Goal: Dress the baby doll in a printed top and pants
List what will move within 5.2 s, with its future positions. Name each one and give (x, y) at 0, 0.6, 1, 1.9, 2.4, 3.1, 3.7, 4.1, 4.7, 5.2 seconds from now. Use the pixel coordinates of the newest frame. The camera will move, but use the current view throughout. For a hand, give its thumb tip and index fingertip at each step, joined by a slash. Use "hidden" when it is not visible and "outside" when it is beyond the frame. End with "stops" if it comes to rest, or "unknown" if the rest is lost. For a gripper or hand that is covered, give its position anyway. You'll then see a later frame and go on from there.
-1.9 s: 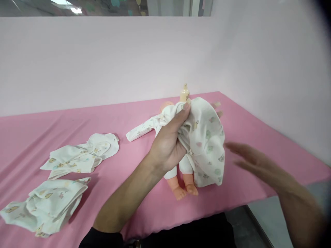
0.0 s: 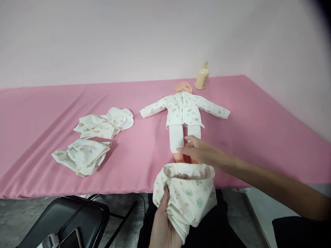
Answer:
printed baby pants: (186, 194) (187, 197) (186, 194) (188, 184) (187, 179) (181, 167) (180, 169) (180, 169) (176, 170) (184, 172)
left hand: (168, 186)/(182, 177) (169, 186)/(184, 176) (167, 186)/(185, 175) (166, 172)/(180, 160) (171, 165)/(181, 156) (166, 154)/(180, 148) (163, 155)/(178, 149) (163, 155)/(177, 148) (162, 155)/(174, 150) (162, 157)/(175, 149)

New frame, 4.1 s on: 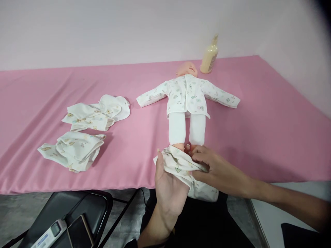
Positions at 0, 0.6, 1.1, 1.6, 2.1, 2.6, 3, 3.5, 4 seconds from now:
printed baby pants: (184, 168) (179, 168) (188, 171) (188, 167) (188, 168) (189, 167) (190, 168) (190, 166) (190, 165)
left hand: (163, 152)/(180, 143) (163, 152)/(176, 145) (163, 153)/(177, 144) (168, 158)/(176, 144) (168, 156)/(174, 142) (173, 194)/(175, 174) (173, 176)/(166, 168) (164, 161)/(168, 157) (168, 161)/(168, 156)
right hand: (192, 171)/(199, 174) (195, 174)/(191, 178) (194, 158)/(186, 152) (192, 148)/(192, 147) (189, 161)/(181, 150) (192, 151)/(188, 148) (192, 148)/(186, 140) (193, 149)/(183, 134) (196, 143)/(185, 133)

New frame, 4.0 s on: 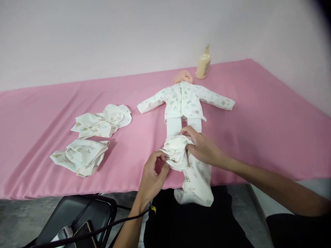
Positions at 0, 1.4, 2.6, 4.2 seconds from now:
printed baby pants: (187, 165) (192, 165) (191, 158) (200, 162)
left hand: (166, 162)/(167, 158) (213, 161)/(202, 147) (217, 141)/(208, 139) (208, 123)/(205, 133)
right hand: (191, 144)/(181, 136) (216, 161)/(215, 150) (204, 188)/(197, 189) (240, 204)/(226, 191)

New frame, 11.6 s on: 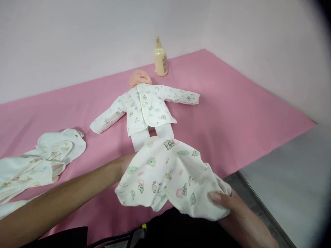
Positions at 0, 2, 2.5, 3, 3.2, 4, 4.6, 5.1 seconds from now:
printed baby pants: (171, 176) (174, 181) (176, 180) (174, 187) (176, 193) (177, 189) (180, 203) (167, 209)
right hand: (213, 193)/(198, 174) (213, 183)/(198, 175) (223, 183)/(208, 170) (220, 178)/(196, 181) (212, 185)/(196, 185) (210, 197)/(194, 181) (187, 180)/(176, 174) (194, 204)/(188, 218)

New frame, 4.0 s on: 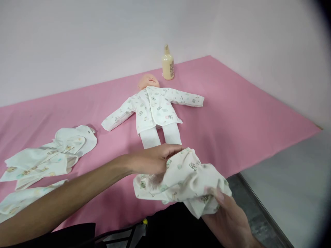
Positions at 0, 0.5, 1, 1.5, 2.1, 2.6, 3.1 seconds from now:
printed baby pants: (183, 180) (185, 194) (174, 197) (172, 197) (185, 186) hidden hidden
left hand: (180, 173)/(193, 165) (173, 168)/(188, 168) (171, 157)/(188, 158) (187, 158)/(191, 152) (185, 157)/(192, 152) (183, 150)/(191, 151) (181, 148)/(182, 153)
right hand: (214, 189)/(199, 175) (192, 174)/(182, 168) (199, 194)/(193, 206) (196, 218)/(186, 217) (218, 176)/(203, 167) unknown

